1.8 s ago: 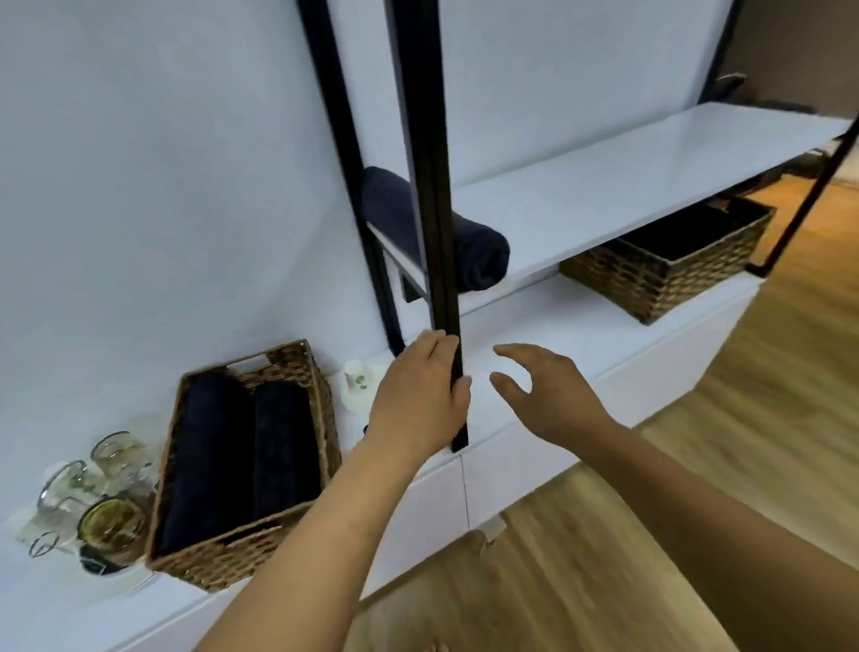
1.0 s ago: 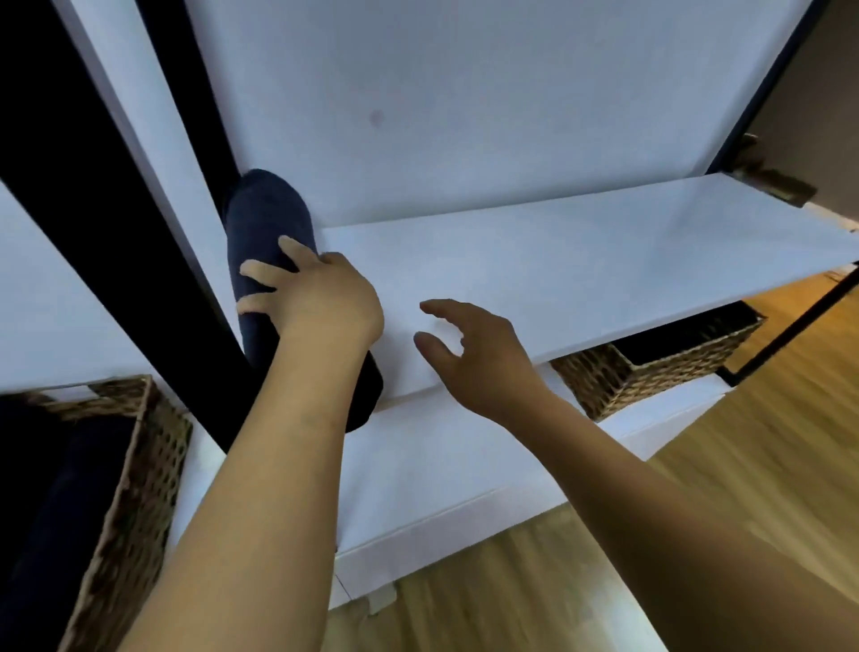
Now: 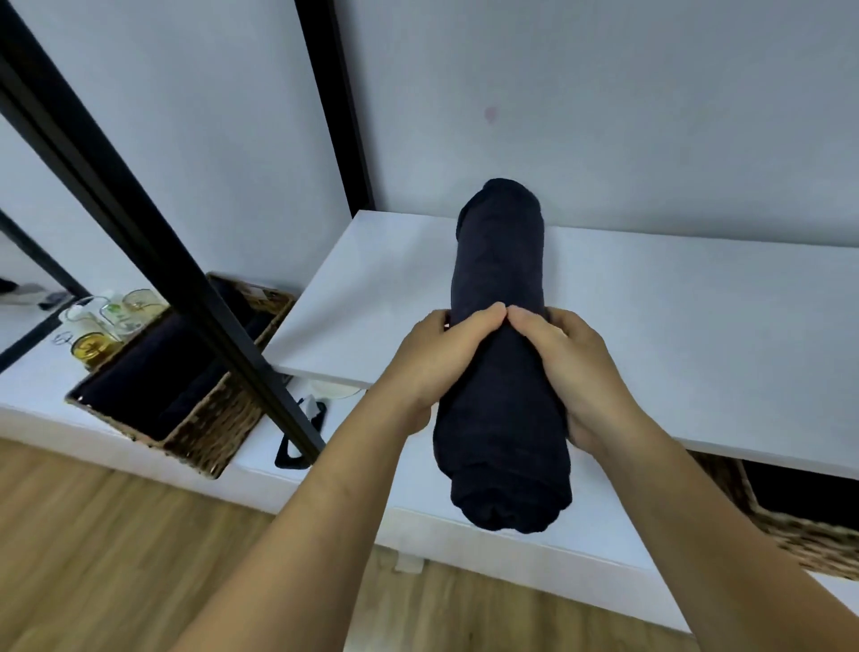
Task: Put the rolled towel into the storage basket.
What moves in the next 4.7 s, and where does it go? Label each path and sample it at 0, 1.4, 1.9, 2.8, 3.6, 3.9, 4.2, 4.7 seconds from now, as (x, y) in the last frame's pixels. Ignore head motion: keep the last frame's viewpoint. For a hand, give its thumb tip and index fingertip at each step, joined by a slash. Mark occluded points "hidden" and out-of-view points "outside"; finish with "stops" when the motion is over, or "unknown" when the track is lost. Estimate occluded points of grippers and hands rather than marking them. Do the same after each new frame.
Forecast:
rolled navy towel: (502, 352) outside (101, 421) (180, 345) (182, 336) (199, 349) (205, 351) (190, 344)
left hand: (512, 307)/(487, 324) outside (57, 426)/(74, 437) (143, 379)/(163, 343) (166, 348)/(173, 330) (182, 383)/(185, 335) (186, 386)/(192, 339) (156, 388)/(160, 344)
right hand: (510, 309)/(518, 310) outside/(13, 526) (133, 367)/(129, 386) (187, 346)/(225, 337) (195, 322)/(214, 311) (211, 324)/(220, 301) (212, 325)/(221, 302) (164, 362)/(181, 344)

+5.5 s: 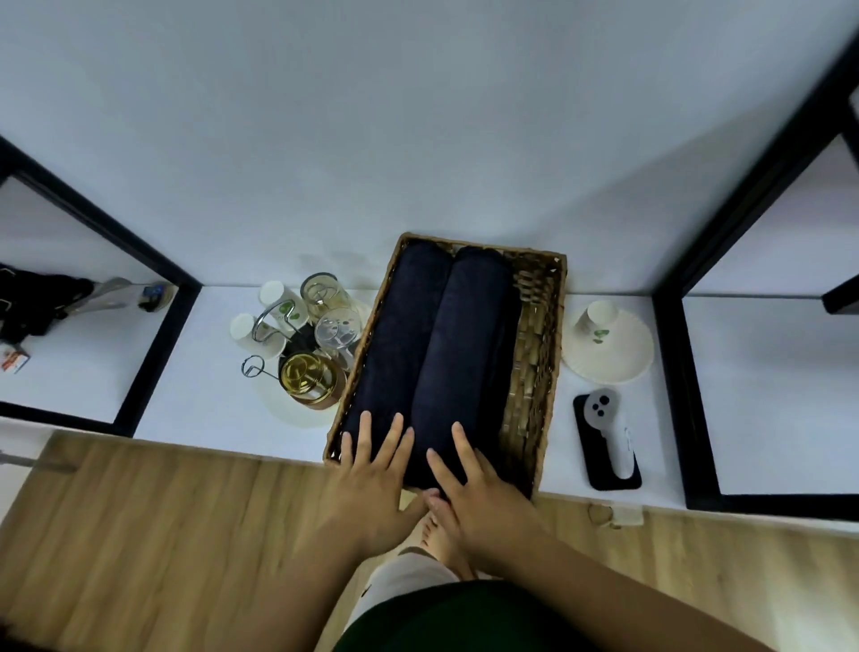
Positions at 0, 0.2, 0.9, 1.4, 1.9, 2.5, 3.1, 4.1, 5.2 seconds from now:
rolled navy towel: (460, 360) (460, 360) (460, 360) (463, 360) (472, 357) (479, 356) (494, 357) (531, 359) (529, 350)
left hand: (433, 486)/(412, 423) (421, 501)/(416, 435) (382, 493)/(406, 446) (423, 431)/(404, 380) (443, 360)/(427, 323) (472, 373)/(450, 346) (491, 337)/(463, 351) (495, 267)/(510, 289) (516, 365)/(516, 389)
right hand: (425, 501)/(425, 447) (483, 507)/(434, 457) (469, 498)/(436, 453) (442, 417)/(469, 367) (444, 325)/(501, 305) (453, 324)/(506, 303) (476, 327)/(516, 296) (542, 324)/(572, 308) (537, 325)/(569, 311)

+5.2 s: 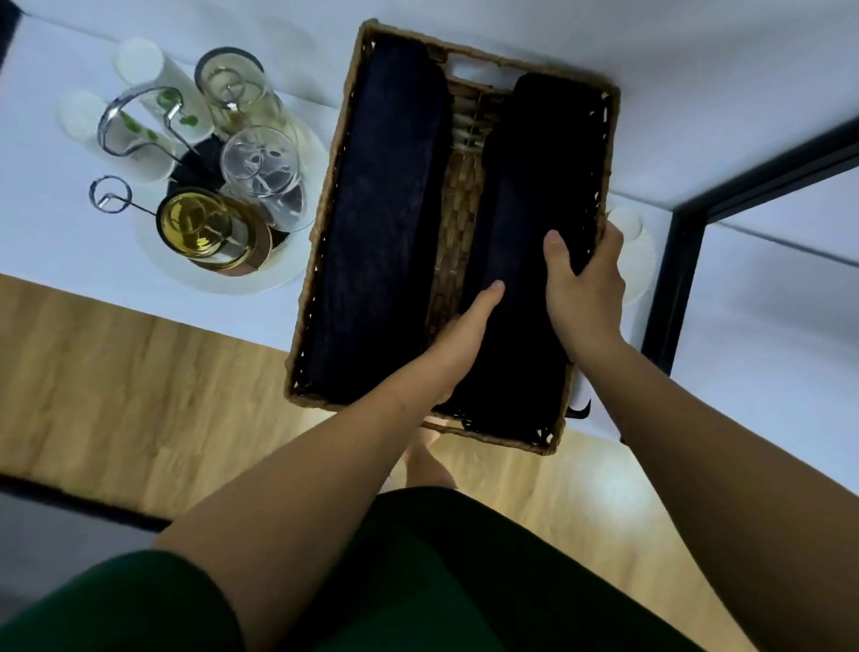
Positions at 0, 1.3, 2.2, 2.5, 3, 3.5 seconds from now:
left hand: (516, 282)/(495, 298) (394, 372)/(427, 329) (389, 287)/(392, 222) (389, 289)/(396, 221) (382, 405)/(389, 360) (367, 411)/(395, 356)
right hand: (559, 231)/(598, 217) (441, 377)/(452, 369) (407, 260)/(400, 273) (417, 228)/(411, 240) (478, 393)/(483, 361) (483, 437)/(473, 390)

